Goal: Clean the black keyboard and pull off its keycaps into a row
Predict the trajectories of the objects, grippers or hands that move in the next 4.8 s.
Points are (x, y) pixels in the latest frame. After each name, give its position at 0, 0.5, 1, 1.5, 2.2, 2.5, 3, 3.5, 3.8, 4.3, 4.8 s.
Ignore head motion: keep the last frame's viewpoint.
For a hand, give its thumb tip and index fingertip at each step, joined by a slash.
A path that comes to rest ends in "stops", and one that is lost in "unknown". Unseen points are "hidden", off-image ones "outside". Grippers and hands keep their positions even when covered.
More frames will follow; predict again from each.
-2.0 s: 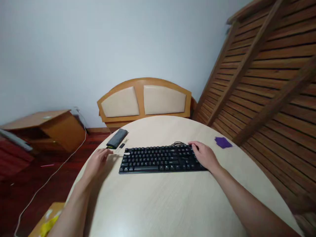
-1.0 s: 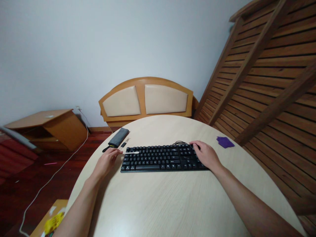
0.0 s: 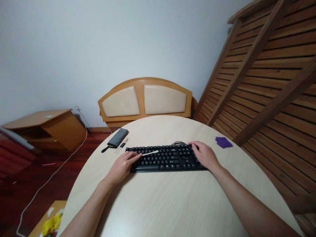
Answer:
white cleaning brush: (147, 154) (129, 152) (123, 153) (114, 156) (116, 156) (121, 157) (128, 157) (135, 157) (140, 157) (149, 157) (157, 158)
left hand: (129, 162)/(143, 154) (117, 155)/(123, 152) (117, 153)/(117, 155) (109, 153)/(110, 159) (111, 155)/(112, 159) (117, 155)/(117, 158) (124, 155)/(124, 157) (130, 157)/(130, 158) (131, 158)/(136, 159) (136, 160)/(146, 158) (147, 162)/(153, 161)

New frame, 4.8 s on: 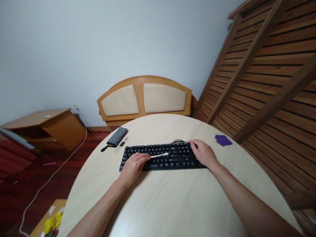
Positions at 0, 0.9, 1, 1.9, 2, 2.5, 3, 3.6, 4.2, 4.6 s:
black keyboard: (163, 157) (161, 158) (161, 158) (165, 156) (166, 155) (170, 153) stops
white cleaning brush: (156, 156) (161, 157) (163, 157) (153, 154) (151, 154) (134, 151) (122, 152) (121, 154) (124, 153) (118, 154)
left hand: (146, 161)/(152, 159) (149, 162)/(157, 160) (149, 164)/(159, 161) (138, 159)/(148, 157) (137, 159)/(146, 156) (122, 155)/(129, 154) (112, 154)/(115, 154) (112, 154)/(114, 156) (118, 153)/(119, 155) (113, 152)/(113, 155)
right hand: (191, 143)/(186, 142) (186, 146)/(184, 145) (185, 147)/(184, 145) (187, 146)/(187, 144) (188, 146)/(187, 143) (192, 144)/(192, 141) stops

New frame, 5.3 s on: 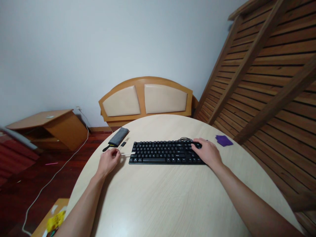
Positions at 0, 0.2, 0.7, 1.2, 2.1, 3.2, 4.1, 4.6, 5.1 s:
black keyboard: (172, 153) (172, 153) (172, 152) (171, 153) (166, 154) stops
white cleaning brush: (124, 154) (129, 154) (134, 154) (141, 154) (158, 157) (172, 158) (164, 157) (158, 157) (174, 162)
left hand: (120, 151)/(120, 154) (125, 152)/(125, 155) (130, 154)/(129, 156) (131, 157)/(137, 155) (143, 163)/(156, 157) (159, 167)/(170, 161) (148, 164)/(159, 159) (145, 162)/(152, 160) (161, 169)/(169, 164)

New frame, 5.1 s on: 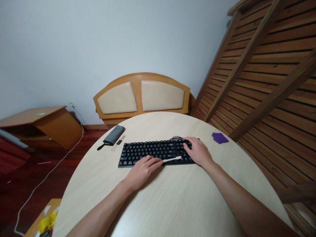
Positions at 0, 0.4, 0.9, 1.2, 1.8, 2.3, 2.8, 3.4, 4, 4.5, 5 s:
black keyboard: (161, 153) (161, 153) (161, 153) (161, 153) (162, 153) (161, 153) (161, 153) (163, 152) (165, 153) (164, 153) (168, 149)
white cleaning brush: (169, 160) (167, 158) (168, 157) (171, 159) (169, 159) (169, 158) (164, 158) (152, 158) (137, 157) (128, 157) (119, 153)
left hand: (156, 168)/(164, 162) (155, 165)/(162, 159) (155, 164)/(162, 158) (158, 167)/(165, 160) (156, 166)/(164, 160) (157, 165)/(163, 158) (149, 163)/(157, 159) (137, 159)/(144, 160) (131, 156)/(127, 159) (125, 154)/(121, 156) (117, 152)/(113, 154)

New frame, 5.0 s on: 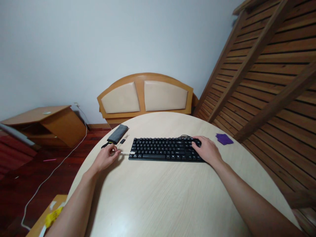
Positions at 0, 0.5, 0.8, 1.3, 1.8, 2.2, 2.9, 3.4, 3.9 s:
black keyboard: (171, 149) (171, 150) (172, 150) (171, 149) (169, 152) (163, 154) (161, 156) (165, 154) (169, 151)
white cleaning brush: (123, 152) (123, 153) (128, 153) (140, 154) (154, 157) (161, 159) (166, 160) (155, 159) (135, 155)
left hand: (121, 151)/(117, 153) (118, 151)/(116, 153) (124, 151)/(122, 153) (134, 154)/(133, 156) (143, 158)/(148, 159) (150, 162)/(156, 161) (153, 164)/(161, 162) (144, 161)/(148, 161) (130, 153)/(126, 157)
right hand: (194, 142)/(192, 139) (194, 142)/(192, 139) (194, 142)/(192, 139) (193, 142)/(192, 139) (190, 143)/(188, 139) (187, 144)/(185, 140) (186, 144)/(184, 142) (188, 144)/(186, 141) (191, 143)/(189, 139)

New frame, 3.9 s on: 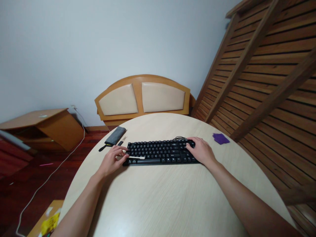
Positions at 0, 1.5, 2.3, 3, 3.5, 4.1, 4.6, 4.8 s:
black keyboard: (167, 152) (171, 151) (169, 151) (156, 156) (151, 159) stops
white cleaning brush: (133, 157) (124, 158) (135, 159) (152, 164) (159, 167) (159, 159) (156, 151) (159, 153)
left hand: (128, 155)/(124, 159) (121, 154)/(118, 159) (130, 156)/(127, 160) (145, 161)/(142, 162) (152, 163)/(148, 165) (148, 161)/(154, 159) (145, 162)/(153, 153) (150, 167)/(157, 158)
right hand: (188, 143)/(187, 140) (192, 142)/(190, 139) (189, 143)/(187, 139) (180, 148)/(176, 142) (178, 152)/(172, 145) (180, 153)/(173, 148) stops

